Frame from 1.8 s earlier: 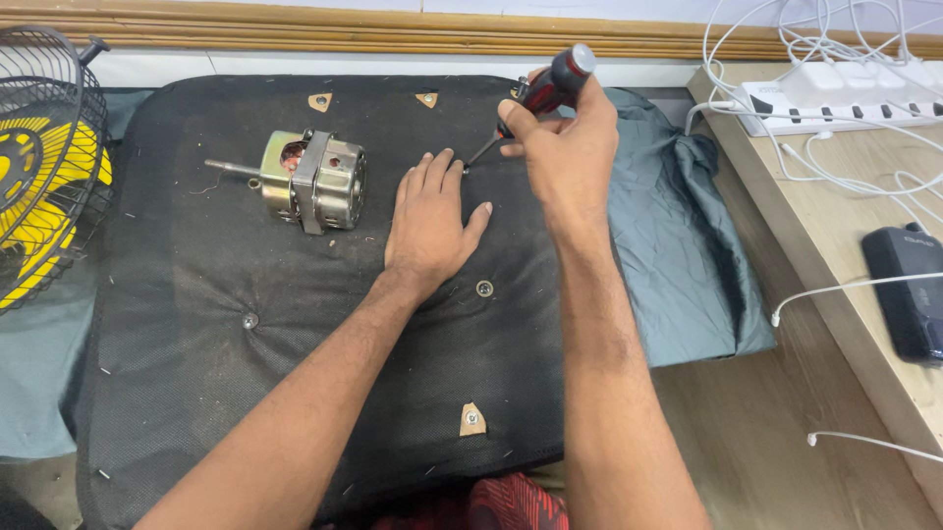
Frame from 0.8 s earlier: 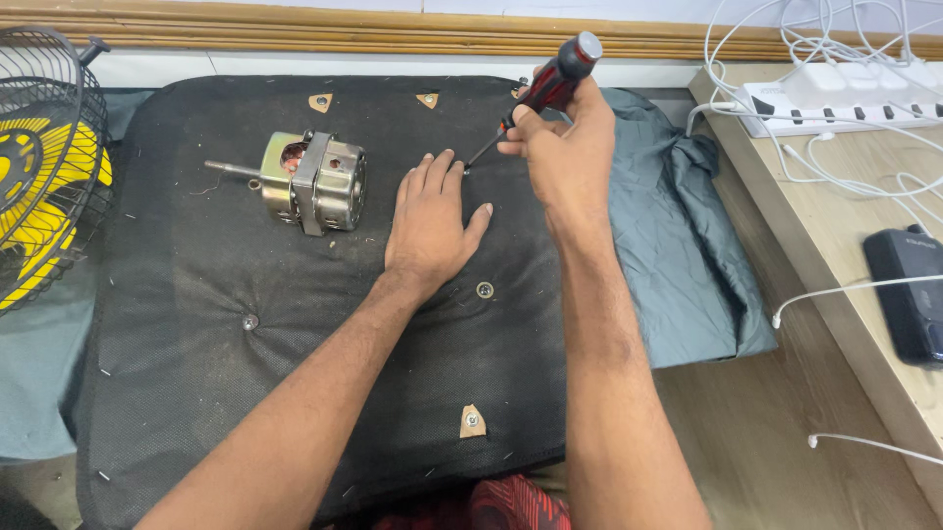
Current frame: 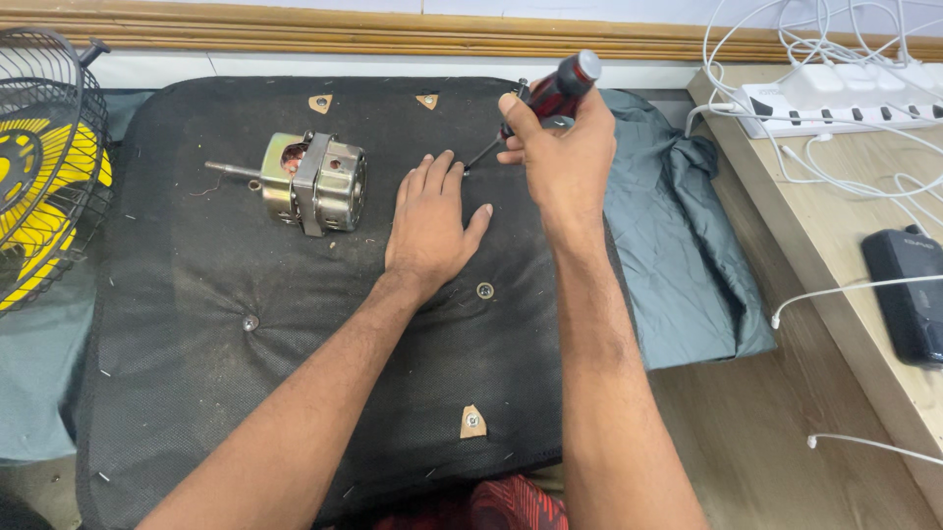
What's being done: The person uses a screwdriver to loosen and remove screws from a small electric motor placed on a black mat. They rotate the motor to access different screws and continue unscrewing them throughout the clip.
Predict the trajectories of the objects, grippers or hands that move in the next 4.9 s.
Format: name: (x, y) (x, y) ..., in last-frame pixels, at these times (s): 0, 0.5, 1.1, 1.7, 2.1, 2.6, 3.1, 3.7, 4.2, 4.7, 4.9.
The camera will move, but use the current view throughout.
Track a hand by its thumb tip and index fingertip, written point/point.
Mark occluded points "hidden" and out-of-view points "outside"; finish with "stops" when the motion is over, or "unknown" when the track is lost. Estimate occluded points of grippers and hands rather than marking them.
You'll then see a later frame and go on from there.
red and black screwdriver: (526, 115) (529, 118) (521, 108) (517, 97) (542, 145) (543, 171) stops
left hand: (485, 210)/(454, 164) (484, 210)/(452, 163) (470, 172)/(459, 158) (470, 173)/(461, 165) (469, 175)/(460, 162) (463, 187)/(453, 164) (470, 191)/(459, 163) (468, 192)/(461, 168) (465, 191)/(464, 165) (474, 184)/(466, 161) (467, 182)/(464, 166)
right hand: (511, 102)/(534, 97) (514, 106)/(539, 87) (510, 89)/(538, 80) (502, 75)/(532, 69) (562, 111)/(561, 130) (569, 145)/(564, 162) stops

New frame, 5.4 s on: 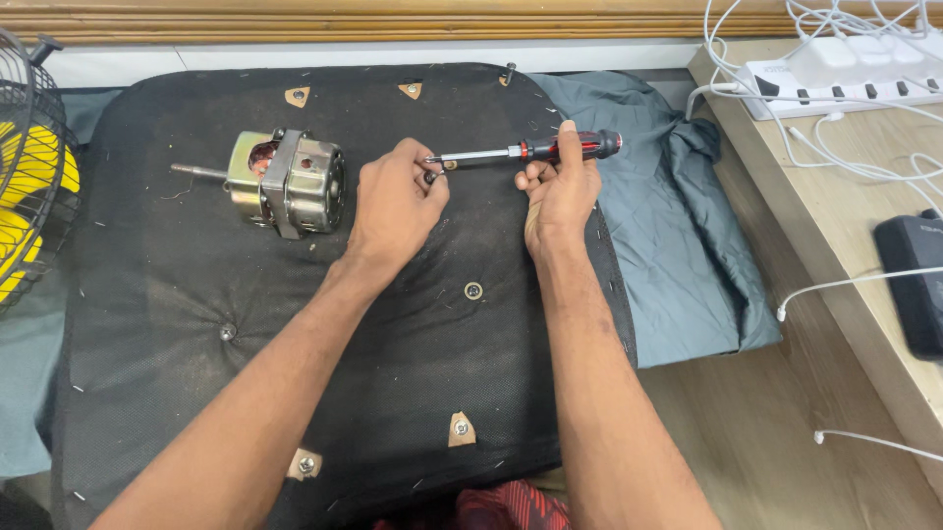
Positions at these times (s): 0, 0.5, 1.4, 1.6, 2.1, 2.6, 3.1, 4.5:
red and black screwdriver: (526, 150) (523, 150) (515, 171) (525, 169) (696, 149) (681, 162) (650, 109) (529, 177)
small black screw: (432, 175) (410, 188) (415, 194) (417, 194) (417, 195) (415, 195) (413, 195) (428, 182)
left hand: (434, 175)/(429, 169) (410, 198)/(404, 174) (424, 197)/(414, 189) (427, 201)/(420, 190) (429, 200)/(420, 187) (424, 198)/(421, 184) (416, 197)/(417, 186) (433, 184)/(434, 170)
right hand: (572, 125)/(562, 145) (577, 127)/(562, 148) (567, 146)/(549, 163) (576, 144)/(561, 163) (688, 132)/(724, 128) (666, 146)/(697, 139) (683, 87)/(688, 81) (567, 171)/(566, 162)

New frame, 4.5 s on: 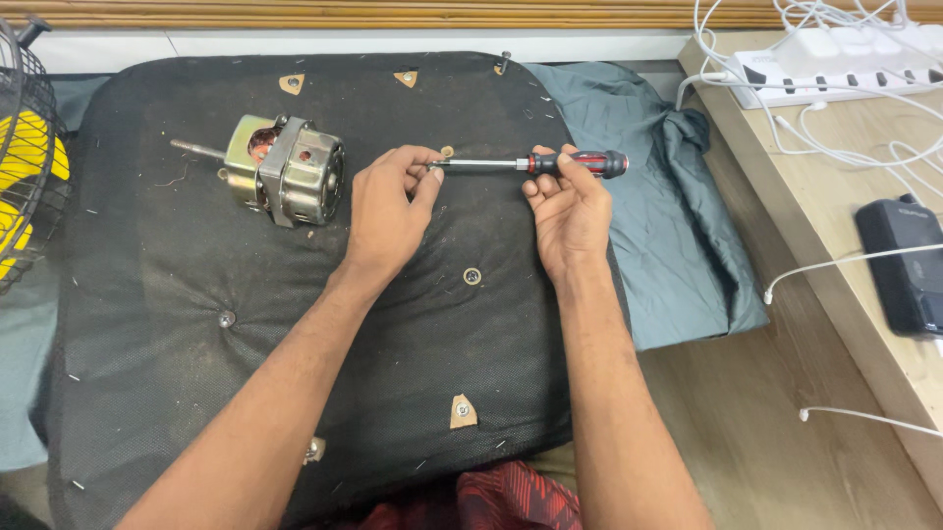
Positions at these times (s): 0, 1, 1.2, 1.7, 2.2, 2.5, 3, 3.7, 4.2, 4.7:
red and black screwdriver: (530, 163) (537, 163) (539, 163) (537, 164) (536, 164) (533, 161) (555, 163) (555, 159) (548, 150) (547, 63)
small black screw: (430, 168) (431, 179) (432, 178) (430, 177) (431, 181) (433, 182) (473, 151) (439, 124) (453, 137) (447, 141)
left hand: (435, 170)/(437, 156) (453, 181)/(435, 172) (452, 180)/(436, 173) (447, 178)/(433, 171) (445, 186)/(432, 175) (440, 189)/(434, 174) (452, 137)/(450, 128) (445, 125)/(438, 113) (455, 140)/(452, 124) (458, 146)/(449, 123)
right hand: (568, 157)/(567, 149) (588, 148)/(579, 140) (589, 148)/(580, 138) (586, 148)/(578, 142) (570, 135)/(569, 148) (568, 145)/(565, 147) (604, 145)/(582, 159) (602, 141)/(579, 155) (592, 140)/(576, 152) (553, 43)/(584, 28)

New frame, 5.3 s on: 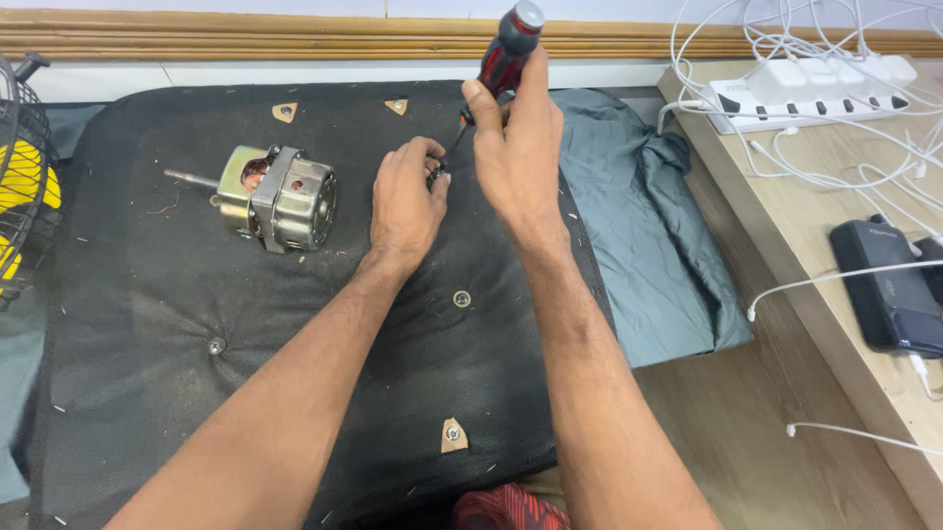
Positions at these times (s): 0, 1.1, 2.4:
right hand: (473, 81)/(508, 50) (467, 81)/(489, 61) (479, 102)/(515, 94)

